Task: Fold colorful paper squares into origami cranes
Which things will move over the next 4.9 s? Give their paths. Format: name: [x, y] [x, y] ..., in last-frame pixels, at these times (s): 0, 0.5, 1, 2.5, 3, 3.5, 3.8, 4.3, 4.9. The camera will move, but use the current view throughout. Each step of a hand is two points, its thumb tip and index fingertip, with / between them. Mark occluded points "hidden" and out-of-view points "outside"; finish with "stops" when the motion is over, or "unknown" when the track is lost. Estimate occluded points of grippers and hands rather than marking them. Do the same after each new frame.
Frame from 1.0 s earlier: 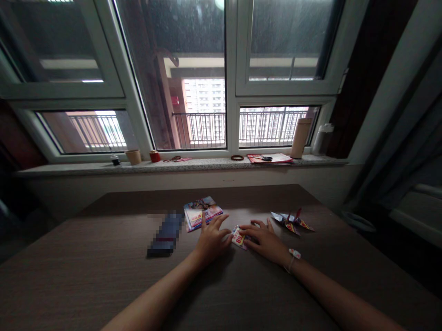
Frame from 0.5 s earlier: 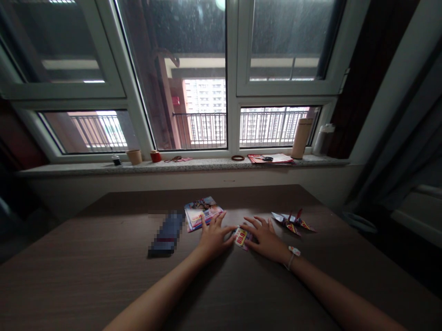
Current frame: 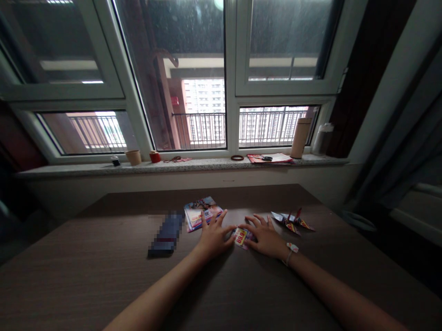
left hand: [236, 237]/[237, 227] [236, 237]/[237, 228] [235, 237]/[238, 226] [235, 237]/[236, 231] [236, 241]/[236, 231] [236, 243]/[236, 232] [241, 248]/[238, 237] stops
right hand: [244, 243]/[239, 227] [246, 241]/[254, 237] [247, 241]/[239, 235] [251, 232]/[245, 230] [251, 233]/[244, 229] [249, 232]/[245, 232] [246, 233]/[245, 233] stops

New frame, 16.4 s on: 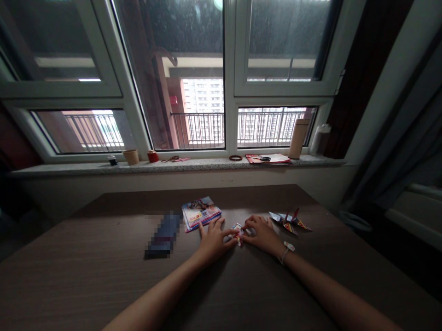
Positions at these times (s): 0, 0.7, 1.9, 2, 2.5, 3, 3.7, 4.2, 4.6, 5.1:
right hand: [241, 237]/[243, 231] [240, 244]/[244, 231] [240, 247]/[244, 231] [240, 247]/[244, 231] [240, 241]/[244, 231] [240, 245]/[243, 230] [243, 235]/[244, 231] [241, 246]/[244, 231] [242, 240]/[244, 232] [243, 235]/[244, 232]

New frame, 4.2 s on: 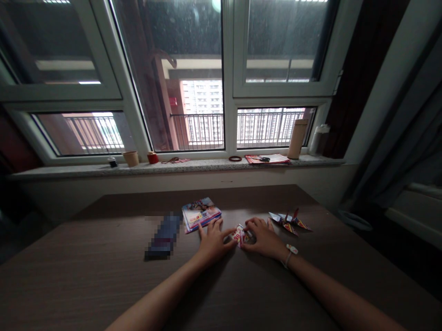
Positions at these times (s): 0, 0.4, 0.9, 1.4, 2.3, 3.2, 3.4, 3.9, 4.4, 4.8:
left hand: [237, 241]/[236, 229] [236, 242]/[236, 230] [238, 242]/[239, 233] [238, 242]/[239, 234] [236, 242]/[239, 230] [237, 242]/[237, 231] [236, 242]/[237, 230] [233, 243]/[234, 234] [235, 242]/[233, 238] [237, 245]/[232, 240]
right hand: [241, 247]/[244, 231] [242, 240]/[244, 232] [243, 236]/[244, 232] [247, 228]/[246, 229] [245, 232]/[242, 232] [245, 231]/[242, 230] [242, 234]/[242, 230] [244, 233]/[241, 228] [243, 237]/[239, 235] [241, 243]/[237, 237]

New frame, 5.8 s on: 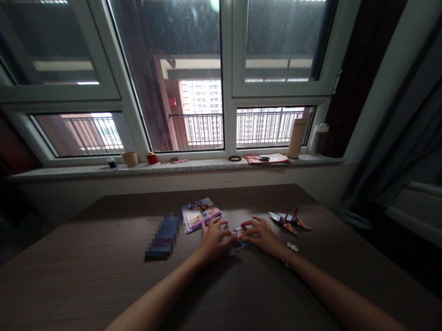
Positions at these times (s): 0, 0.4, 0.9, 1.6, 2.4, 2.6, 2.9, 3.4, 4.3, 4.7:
left hand: [236, 237]/[235, 239] [235, 238]/[233, 238] [234, 239]/[233, 236] [238, 240]/[235, 237] [238, 246]/[240, 240] [238, 246]/[241, 240] stops

